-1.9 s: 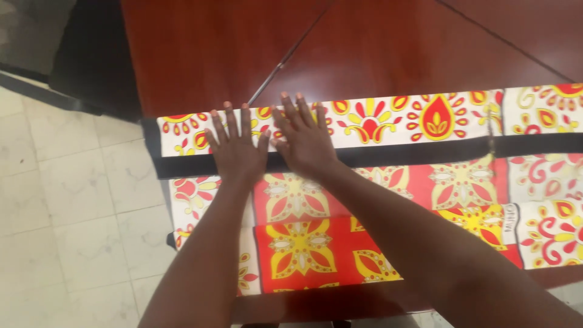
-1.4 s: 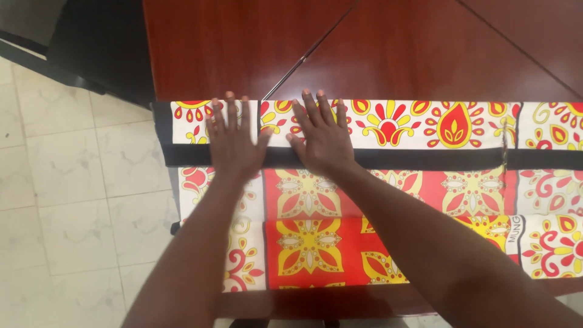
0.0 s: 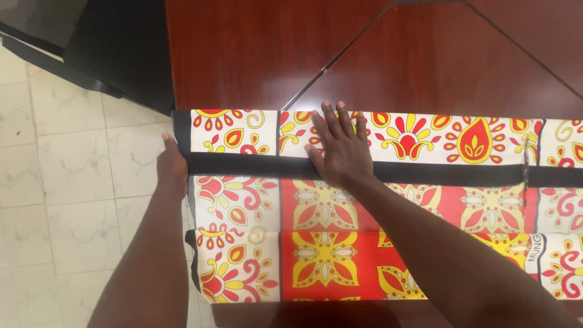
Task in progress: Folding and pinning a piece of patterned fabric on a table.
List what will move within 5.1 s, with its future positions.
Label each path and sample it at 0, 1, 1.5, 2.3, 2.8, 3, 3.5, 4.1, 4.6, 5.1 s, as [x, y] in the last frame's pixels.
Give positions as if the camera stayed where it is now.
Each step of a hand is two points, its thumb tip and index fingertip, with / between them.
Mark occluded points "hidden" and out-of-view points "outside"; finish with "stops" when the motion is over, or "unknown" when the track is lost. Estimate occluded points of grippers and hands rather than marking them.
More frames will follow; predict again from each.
left hand: [166, 132]/[185, 144] [187, 168]/[182, 168] [175, 173]/[177, 171] [171, 181]/[176, 174] [176, 179]/[174, 175] [172, 179]/[175, 175] [171, 184]/[173, 186] [168, 180]/[161, 184] [262, 152]/[247, 120] [216, 139]/[185, 118]
right hand: [308, 146]/[316, 114] [285, 174]/[296, 133] [276, 190]/[277, 161] [275, 189]/[277, 161] [276, 190]/[278, 162] [276, 192]/[279, 164] [278, 188]/[284, 185] [279, 181]/[285, 159] [283, 161]/[299, 122] [282, 160]/[296, 122]

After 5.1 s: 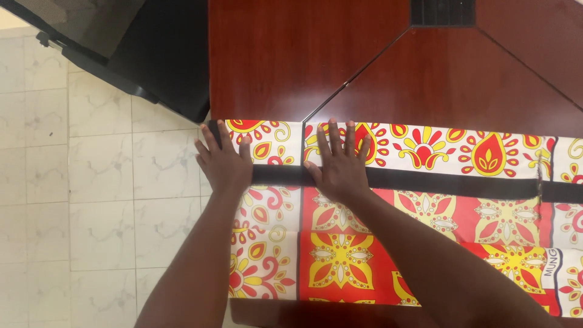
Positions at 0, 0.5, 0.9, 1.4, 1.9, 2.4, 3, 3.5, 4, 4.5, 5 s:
left hand: [247, 142]/[220, 121] [307, 148]/[292, 120] [310, 149]/[296, 119] [316, 149]/[301, 119] [460, 152]/[443, 119] [465, 152]/[448, 121] [460, 152]/[449, 121] outside outside outside outside
right hand: [307, 163]/[321, 129] [309, 162]/[324, 127] [345, 154]/[360, 124] [454, 145]/[478, 116] [475, 153]/[499, 123] [507, 161]/[533, 131] [525, 161]/[551, 132] outside outside outside outside

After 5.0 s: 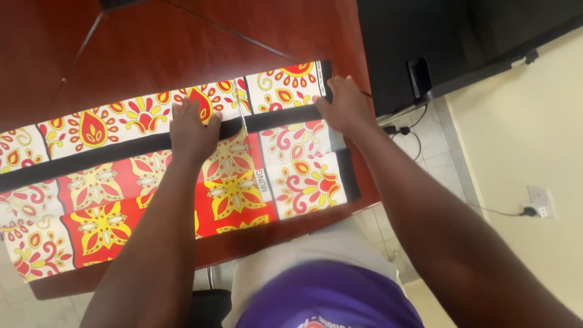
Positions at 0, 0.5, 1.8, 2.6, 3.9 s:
red, yellow and white patterned fabric with black border: [157, 171] [160, 174] [166, 178] [161, 190] [77, 240]
left hand: [217, 115]/[196, 101] [203, 131]/[186, 124] [164, 123]/[180, 143] [163, 155]/[173, 155] [3, 247]/[16, 243]
right hand: [316, 98]/[336, 77] [314, 104]/[329, 91] [325, 93]/[321, 99] [306, 101]/[320, 120] [50, 211]/[97, 176]

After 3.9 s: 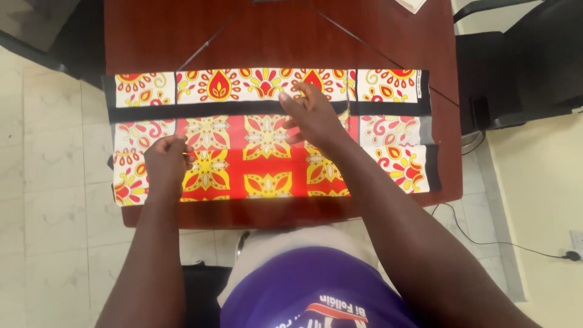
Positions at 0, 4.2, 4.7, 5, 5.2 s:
right hand: [281, 97]/[291, 91] [179, 8]/[187, 22] outside/[206, 1] outside/[217, 1] outside/[223, 3]

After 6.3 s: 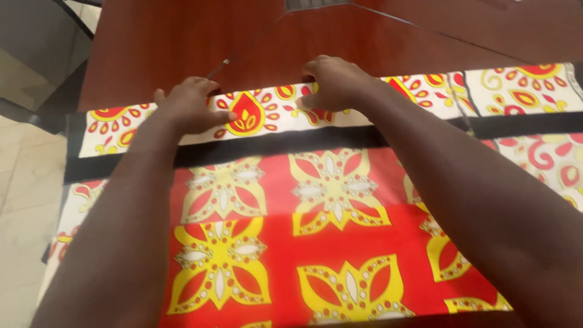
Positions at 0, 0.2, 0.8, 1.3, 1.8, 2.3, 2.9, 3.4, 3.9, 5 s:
left hand: [232, 118]/[212, 85] [232, 119]/[210, 86] [235, 118]/[211, 84] [230, 121]/[210, 86] [229, 123]/[212, 92] [228, 124]/[211, 91] [231, 122]/[212, 91] [230, 123]/[213, 93] [231, 124]/[213, 93] [222, 124]/[203, 110]
right hand: [302, 105]/[308, 84] [303, 111]/[309, 77] [311, 108]/[312, 73] [311, 111]/[309, 76] [312, 114]/[312, 79] [303, 110]/[315, 82] [301, 108]/[315, 79] [305, 111]/[314, 79] [313, 110]/[317, 80] [316, 106]/[334, 91]

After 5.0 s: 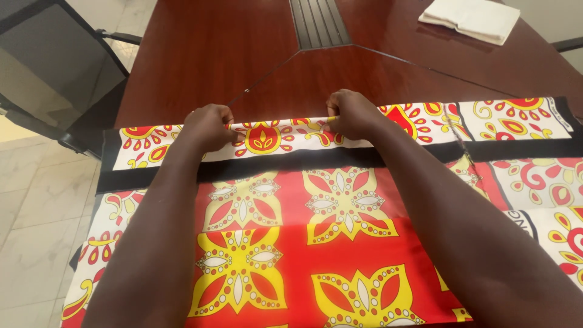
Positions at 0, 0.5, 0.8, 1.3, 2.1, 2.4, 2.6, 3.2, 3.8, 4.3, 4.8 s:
red, yellow and white patterned fabric with black border: [346, 202] [346, 201] [343, 201] [347, 204] [347, 206] [348, 206] [349, 208] [348, 217] [349, 223] [352, 233] [354, 241]
left hand: [242, 145]/[226, 132] [224, 143]/[213, 129] [215, 146]/[209, 138] [200, 141]/[197, 137] [187, 140]/[191, 138] [191, 140]/[184, 140] [189, 142]/[185, 143] [190, 170]/[185, 171] [182, 171]/[178, 168] [182, 193]/[180, 192] [195, 211]/[186, 206]
right hand: [325, 131]/[341, 119] [340, 120]/[339, 108] [343, 134]/[342, 121] [364, 130]/[362, 125] [366, 130]/[366, 128] [368, 135]/[368, 131] [371, 139]/[364, 133] [374, 176]/[366, 169] [382, 151]/[373, 145] [386, 187]/[376, 178] [377, 212]/[375, 208]

